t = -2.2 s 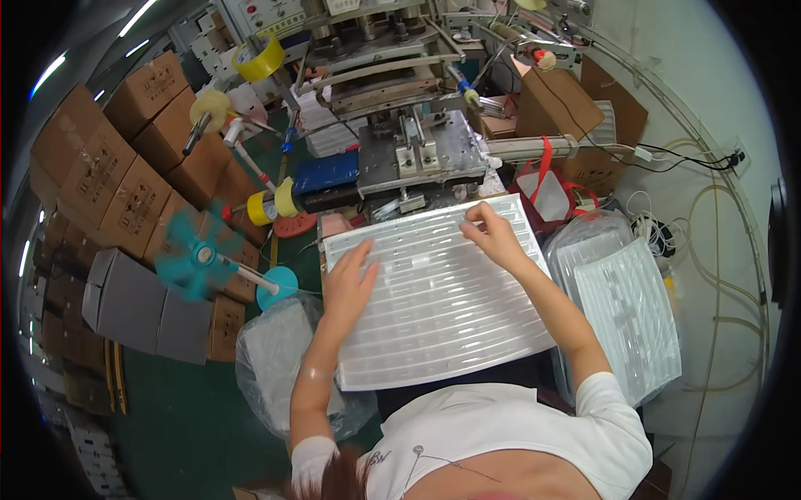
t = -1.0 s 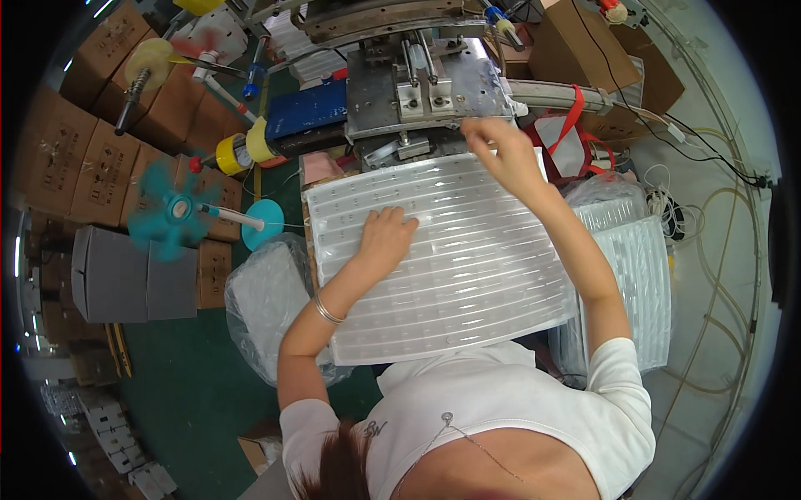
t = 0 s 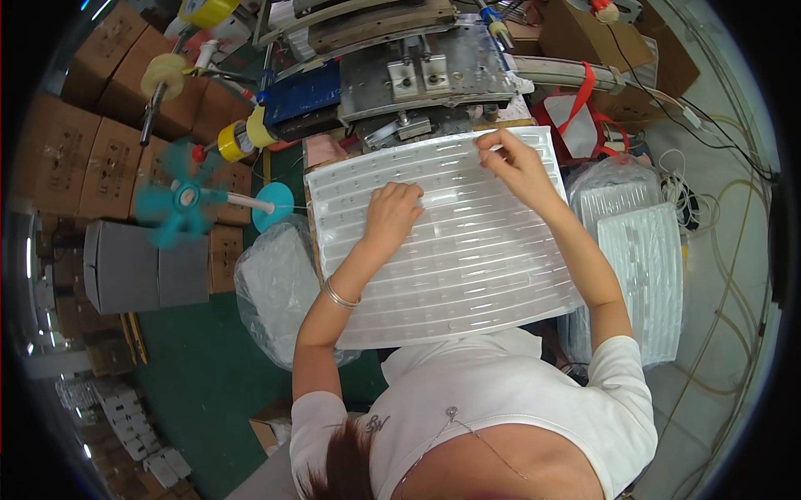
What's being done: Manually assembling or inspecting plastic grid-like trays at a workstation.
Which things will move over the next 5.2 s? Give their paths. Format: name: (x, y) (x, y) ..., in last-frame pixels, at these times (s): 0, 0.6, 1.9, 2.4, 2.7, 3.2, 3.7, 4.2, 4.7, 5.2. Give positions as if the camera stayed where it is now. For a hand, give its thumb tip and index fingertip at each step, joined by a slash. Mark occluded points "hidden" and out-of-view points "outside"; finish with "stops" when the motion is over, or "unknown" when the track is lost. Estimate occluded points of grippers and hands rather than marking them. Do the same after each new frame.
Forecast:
small translucent plastic tube: (486, 146) (503, 115) (411, 49) (411, 49) (411, 49) (385, 34) (426, 144) (451, 180) (475, 195) hidden
small translucent plastic tube: hidden hidden hidden (468, 185) (496, 155) (466, 64) (414, 32) (377, 37) stops
small translucent plastic tube: hidden hidden hidden hidden hidden hidden hidden (483, 185) (513, 141) (495, 91)
left hand: (423, 212)/(425, 195) (408, 143)/(393, 116) outside/(266, 499) (328, 383)/(334, 384) (404, 179)/(408, 164) (420, 54)/(404, 47) (444, 158)/(427, 135) (449, 196)/(451, 189) (471, 207)/(476, 198) (404, 81)/(388, 63)
right hand: (486, 156)/(485, 148) (511, 132)/(512, 114) (466, 196)/(456, 193) (467, 193)/(457, 180) (475, 159)/(473, 146) (465, 85)/(467, 63) (435, 48)/(435, 28) (495, 195)/(487, 188) (503, 149)/(500, 139) (500, 113)/(499, 96)

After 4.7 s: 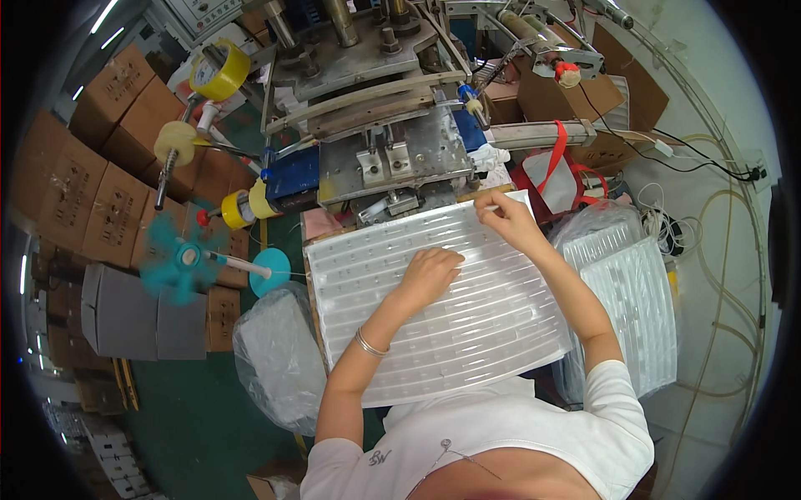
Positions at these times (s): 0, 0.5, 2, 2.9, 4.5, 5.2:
small translucent plastic tube: (373, 137) (373, 137) (427, 254) hidden hidden hidden
small translucent plastic tube: (488, 207) (468, 165) (386, 142) (374, 122) (476, 233) hidden
small translucent plastic tube: hidden hidden (496, 204) (430, 135) (352, 142) (395, 137)
small translucent plastic tube: hidden hidden hidden hidden (512, 193) (406, 118)
left hand: (455, 271)/(460, 262) (389, 160)/(374, 143) (438, 259)/(439, 246) (404, 143)/(386, 136) (474, 251)/(473, 229) (406, 153)/(397, 133)
right hand: (481, 215)/(478, 205) (475, 183)/(473, 167) (484, 223)/(478, 209) (435, 151)/(436, 132) (502, 197)/(504, 187) (416, 131)/(417, 111)

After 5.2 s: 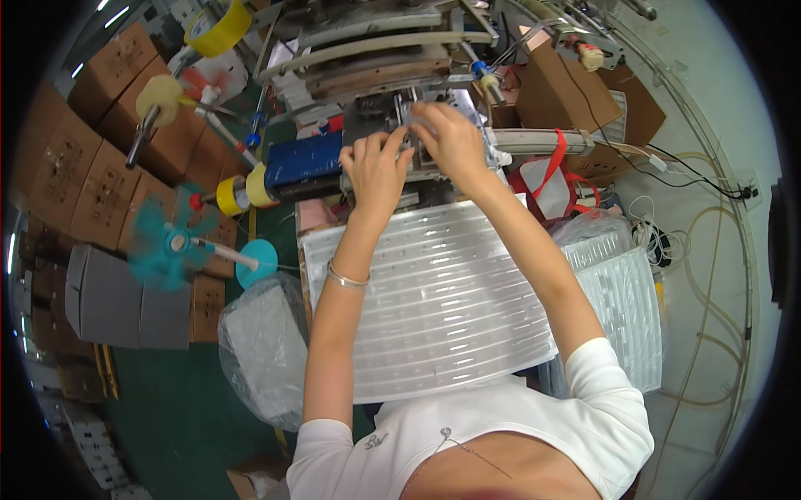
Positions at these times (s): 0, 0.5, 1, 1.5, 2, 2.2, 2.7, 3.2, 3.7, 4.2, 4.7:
small translucent plastic tube: (414, 119) (409, 129) (395, 117) (377, 121) (377, 121) (377, 121) (377, 121) (377, 121) (377, 121) (399, 116) (441, 221)
small translucent plastic tube: hidden hidden hidden hidden hidden hidden hidden (518, 244) (485, 197) (462, 137) (398, 126)
left hand: (409, 153)/(402, 133) (405, 157)/(396, 140) (265, 291)/(266, 290) (279, 295)/(270, 286) (293, 298)/(281, 294) (298, 299)/(286, 296) (285, 313)/(274, 303) (276, 309)/(275, 296) (382, 225)/(380, 207) (421, 140)/(406, 124) (450, 232)/(444, 211)
right hand: (422, 132)/(424, 113) (420, 126)/(424, 113) (409, 122)/(422, 120) (435, 123)/(441, 115) (466, 121)/(471, 111) (501, 141)/(504, 134) (542, 224)/(538, 210) (521, 247)/(516, 238) (484, 204)/(480, 192) (460, 150)/(463, 134) (424, 137)/(432, 115)

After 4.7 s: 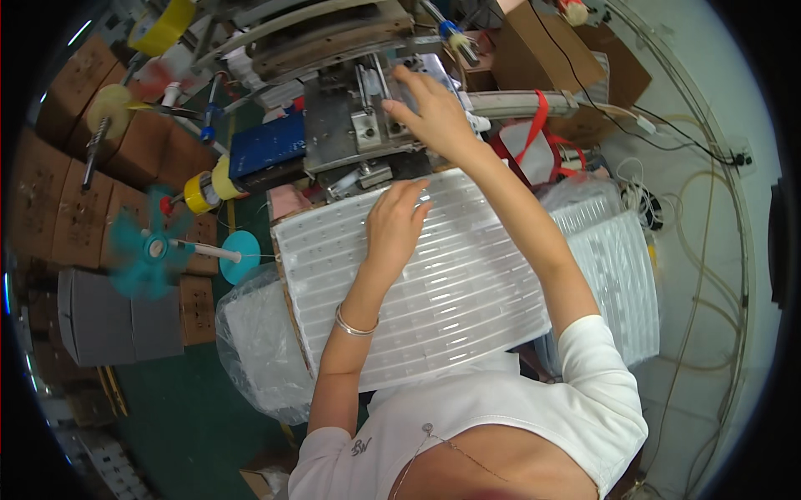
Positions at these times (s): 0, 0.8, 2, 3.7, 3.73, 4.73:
small translucent plastic tube: (422, 195) (508, 203) hidden hidden hidden hidden
small translucent plastic tube: hidden (520, 161) (396, 128) hidden hidden (354, 93)
small translucent plastic tube: hidden hidden hidden (502, 172) (492, 177) (447, 128)
left hand: (432, 206)/(424, 184) (509, 224)/(516, 209) (311, 273)/(306, 262) (305, 311)/(300, 300) (306, 311)/(302, 300) (385, 116)/(369, 97)
right hand: (396, 105)/(404, 81) (520, 171)/(517, 158) (401, 149)/(397, 131) (504, 168)/(502, 159) (496, 174)/(494, 164) (445, 147)/(444, 132)

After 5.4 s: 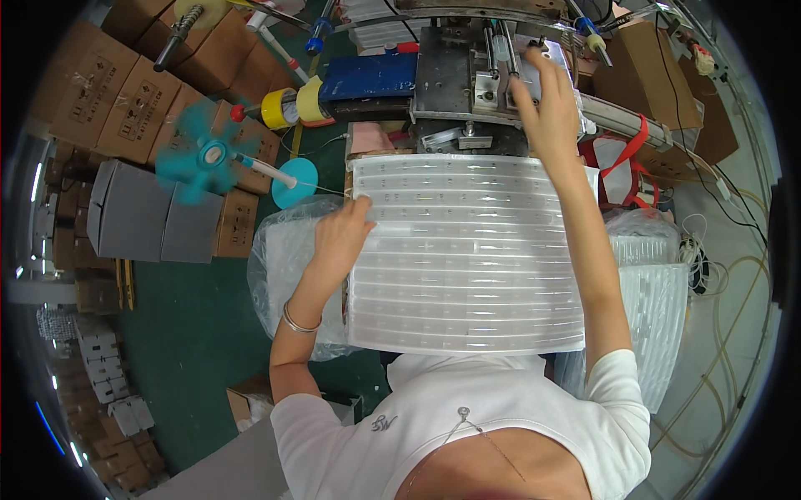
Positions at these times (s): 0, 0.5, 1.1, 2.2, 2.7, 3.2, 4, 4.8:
small translucent plastic tube: (369, 212) (390, 219) hidden hidden hidden hidden hidden hidden
small translucent plastic tube: (497, 50) (497, 50) (497, 50) (384, 196) (402, 216) hidden hidden hidden
small translucent plastic tube: hidden (412, 225) (511, 172) (510, 57) (510, 57) (510, 57) (478, 89) (388, 171)
small translucent plastic tube: hidden hidden hidden hidden (439, 215) (509, 166) (505, 49) hidden
left hand: (370, 225)/(368, 204) (396, 237)/(398, 220) (368, 208)/(368, 190) (402, 195)/(387, 173) (402, 222)/(405, 205) (417, 206)/(415, 186) (470, 106)/(465, 81) (427, 148)/(420, 147)
right hand: (514, 79)/(521, 61) (431, 236)/(420, 224) (501, 169)/(501, 156) (523, 101)/(532, 75) (443, 226)/(439, 213) (499, 170)/(494, 162) (505, 71)/(511, 58) (475, 231)/(461, 222)

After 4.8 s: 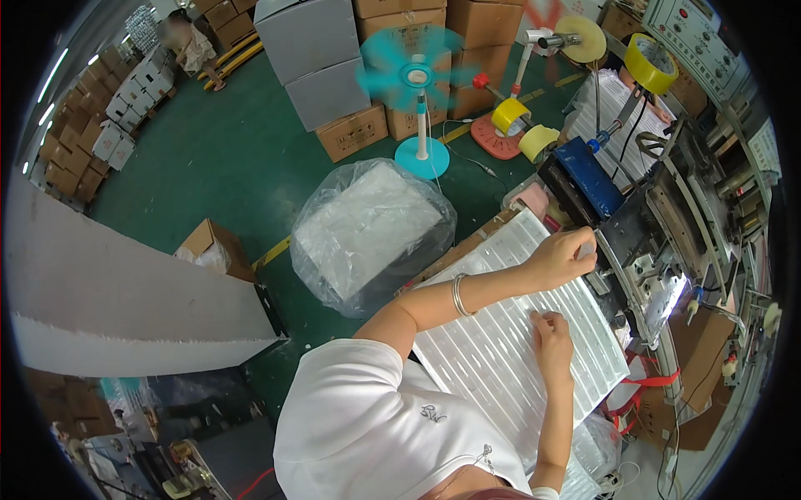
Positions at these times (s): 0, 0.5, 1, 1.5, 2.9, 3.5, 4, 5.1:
small translucent plastic tube: (584, 251) (576, 260) (580, 267) hidden hidden hidden hidden hidden
small translucent plastic tube: hidden hidden hidden (669, 252) (551, 328) (560, 347) (560, 347) hidden
small translucent plastic tube: (538, 317) (562, 327) (629, 320) (658, 303) (645, 235) (645, 222) (602, 266) hidden
small translucent plastic tube: hidden hidden hidden hidden (611, 329) (644, 297) (660, 253) (641, 239)
left hand: (592, 258)/(587, 252) (580, 267)/(579, 268) (563, 276)/(571, 276) (656, 276)/(660, 262) (526, 322)/(545, 322) (647, 249)/(655, 238) (614, 283)/(620, 268) outside
right hand: (539, 330)/(540, 315) (553, 328)/(553, 318) (629, 324)/(637, 311) (658, 306)/(670, 301) (610, 329)/(614, 330) (637, 305)/(647, 296) (656, 262)/(666, 257) (580, 353)/(592, 342)

